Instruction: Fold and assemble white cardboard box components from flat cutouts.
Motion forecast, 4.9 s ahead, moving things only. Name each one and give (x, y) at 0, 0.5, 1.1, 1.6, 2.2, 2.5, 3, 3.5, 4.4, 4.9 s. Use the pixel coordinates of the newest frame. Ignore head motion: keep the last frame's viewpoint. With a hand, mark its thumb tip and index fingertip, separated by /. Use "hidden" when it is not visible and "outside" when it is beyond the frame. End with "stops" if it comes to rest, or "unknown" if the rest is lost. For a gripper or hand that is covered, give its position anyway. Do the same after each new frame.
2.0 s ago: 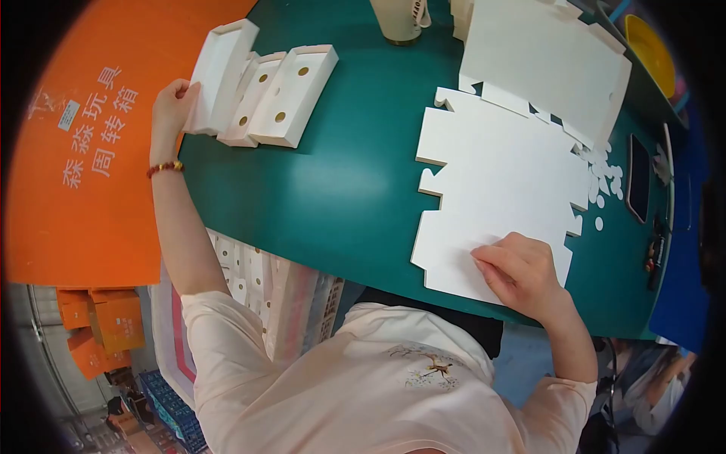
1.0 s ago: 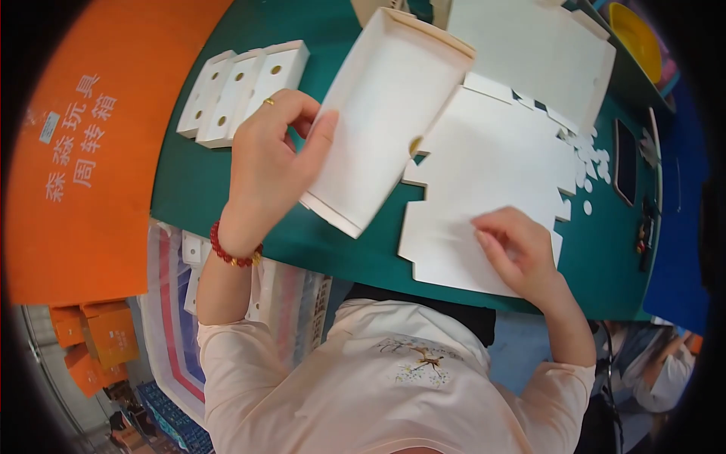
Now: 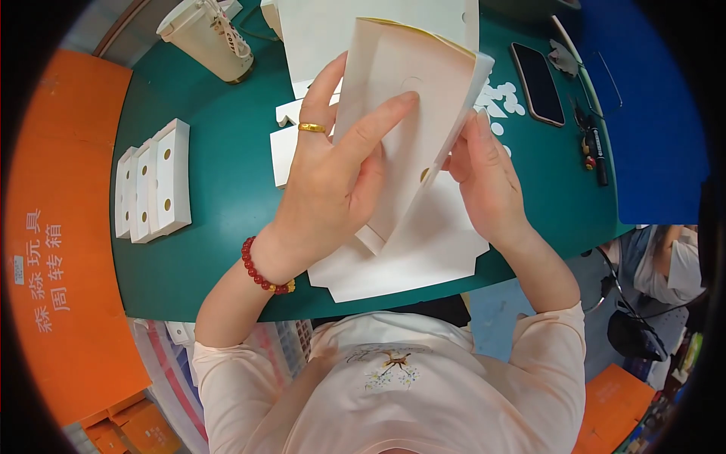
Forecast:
white folded cardboard box: (406, 127) (411, 148) (364, 173) (387, 162) (419, 113) (413, 119) (418, 122) (411, 119) (399, 111) (404, 92)
left hand: (360, 145)/(408, 99) (365, 162)/(408, 95) (378, 180)/(398, 129) (402, 154)/(419, 108) (433, 77)/(460, 78) (438, 95)/(449, 87) (449, 101)/(455, 88) (447, 98)/(445, 86) (384, 88)/(394, 66) (406, 172)/(405, 156)
right hand: (481, 113)/(412, 102) (486, 96)/(436, 77) (427, 135)/(413, 118) (446, 123)/(432, 106) (478, 112)/(475, 85) (483, 112)/(473, 92) (481, 111)/(472, 96) (480, 105)/(469, 93) (504, 112)/(507, 97) (461, 145)/(455, 136)

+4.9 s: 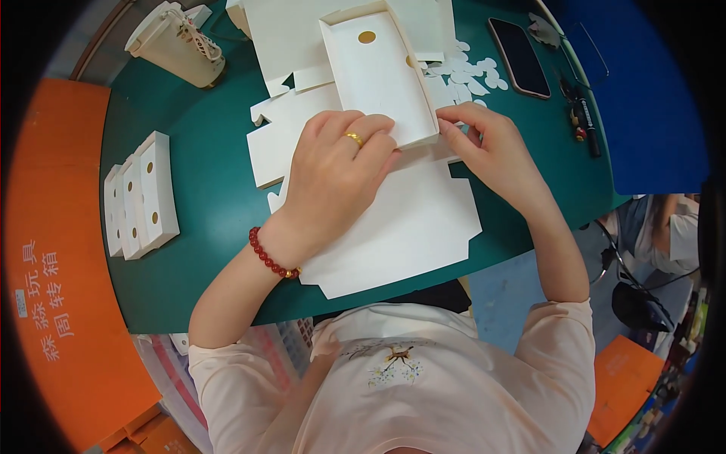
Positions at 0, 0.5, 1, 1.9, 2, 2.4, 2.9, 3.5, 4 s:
white folded cardboard box: (379, 77) (384, 115) (377, 113) (369, 100) (372, 99) (371, 120) (378, 117) (371, 94) (392, 107)
left hand: (388, 159)/(385, 143) (372, 200)/(373, 164) (315, 187)/(339, 125) (327, 204)/(336, 135) (327, 206)/(340, 138) (353, 205)/(359, 136) (374, 190)/(336, 140) (345, 190)/(353, 198) (349, 198)/(352, 218)
right hand: (444, 126)/(437, 118) (432, 128)/(426, 100) (414, 148)/(417, 121) (415, 140)/(409, 120) (413, 139)/(407, 121) (414, 146)/(406, 136) (410, 142)/(401, 146) (405, 142)/(396, 125) (403, 158)/(387, 140)

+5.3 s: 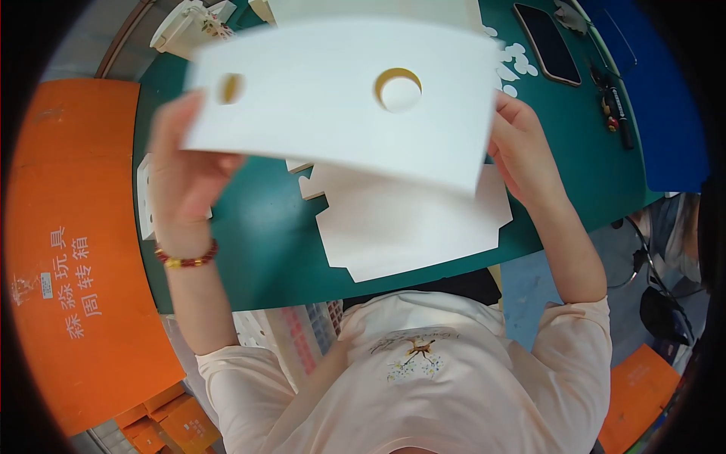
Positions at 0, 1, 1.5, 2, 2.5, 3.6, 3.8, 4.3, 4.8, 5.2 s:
white folded cardboard box: (335, 96) (373, 100) (367, 127) (353, 110) (389, 153) (399, 157) (397, 139) (402, 143) (403, 157) (404, 156)
left hand: (182, 107)/(207, 90) (271, 151)/(273, 106) (300, 219)/(258, 152) (299, 182)/(314, 195) (296, 199)/(304, 212) (332, 224)/(284, 161) (344, 226)/(288, 160) (370, 222)/(311, 166) (362, 229)/(313, 194) (355, 228)/(311, 183)
right hand: (460, 101)/(441, 97) (521, 72)/(516, 46) (524, 80)/(523, 52) (517, 61)/(516, 45) (473, 90)/(464, 54) (515, 84)/(509, 62) (514, 90)/(512, 63) (500, 81)/(488, 59) unknown

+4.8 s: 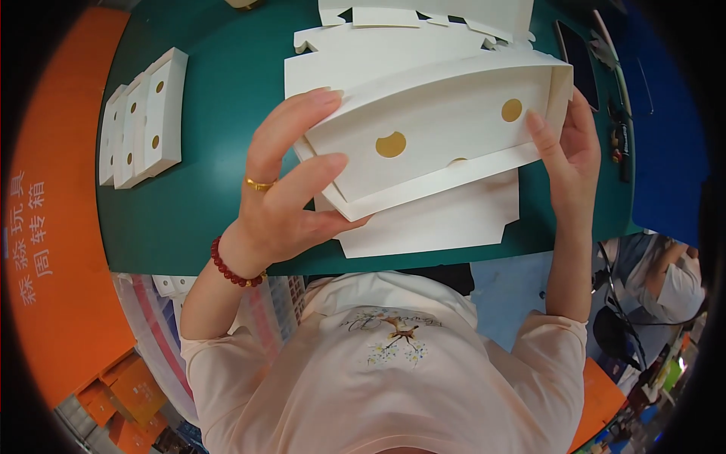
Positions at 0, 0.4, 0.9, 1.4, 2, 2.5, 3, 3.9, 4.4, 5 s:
white folded cardboard box: (445, 131) (440, 131) (441, 125) (355, 147) (377, 196) (399, 204) (394, 220) (376, 232) (334, 232) (330, 242)
left hand: (368, 199)/(343, 147) (358, 196)/(338, 134) (350, 217)/(314, 105) (252, 239)/(167, 106) (274, 317)/(154, 201) (270, 304)/(203, 193) (275, 331)/(199, 226) (248, 325)/(197, 160) (126, 354)/(63, 85) (126, 293)/(179, 88)

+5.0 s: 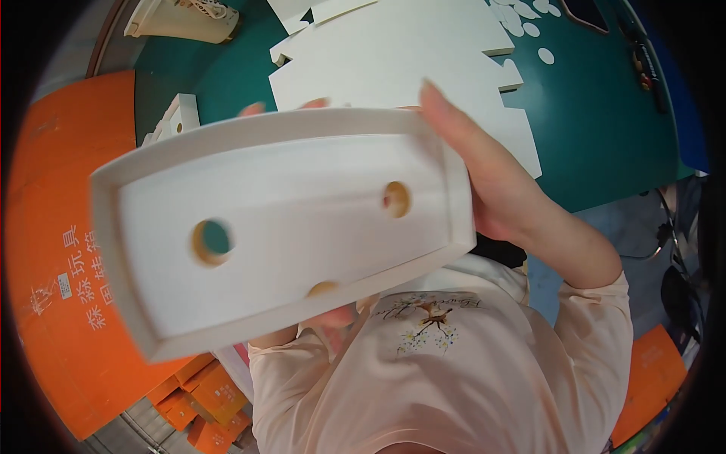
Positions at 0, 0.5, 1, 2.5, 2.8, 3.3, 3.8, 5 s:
white folded cardboard box: (295, 221) (176, 180) (318, 225) (373, 255) (388, 240) (407, 218) (404, 220) (342, 190)
left hand: (151, 278)/(167, 138) (148, 268)/(136, 203) (181, 279)/(171, 213) (303, 252)/(325, 197) (329, 307)/(357, 240) (425, 281)/(431, 218) (404, 270)/(433, 219) (327, 254)/(352, 180)
right hand: (418, 79)/(358, 118) (480, 57)/(429, 65) (454, 86)/(405, 106) (496, 198)/(433, 202) (491, 154)/(437, 175) (463, 141)/(435, 178) (486, 134)/(437, 174) (394, 182)/(385, 166)

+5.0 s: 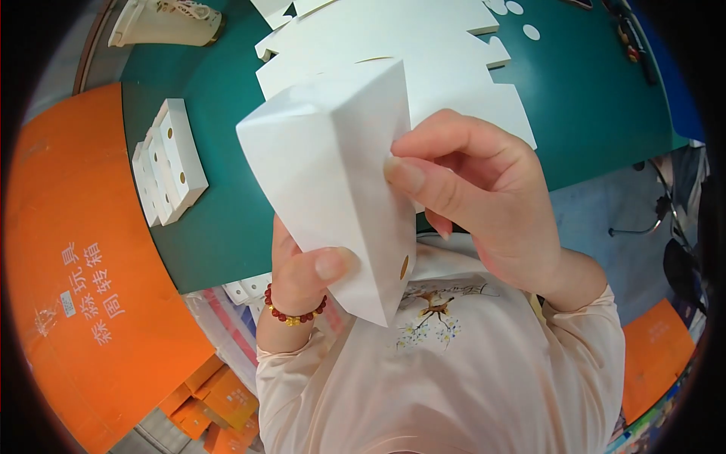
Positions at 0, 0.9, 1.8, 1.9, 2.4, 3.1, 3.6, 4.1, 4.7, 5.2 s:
white folded cardboard box: (340, 187) (232, 169) (162, 170) (148, 167) stops
flat white cardboard cutout: outside outside outside outside outside (297, 9) (323, 37) (333, 20) (376, 11) (375, 12)
left hand: (332, 255)/(349, 175) (247, 194)/(191, 149) (154, 129)/(126, 134) (167, 120)/(130, 116) (396, 206)/(383, 156) (399, 78)/(398, 18) (428, 83)/(424, 36) (438, 64)/(428, 15) (461, 48)/outside (406, 7)/outside
right hand: (397, 174)/(385, 158) (525, 10)/(519, 3) outside outside (489, 123)/(464, 85) outside (444, 29)/(423, 14) (449, 8)/(437, 15) outside outside

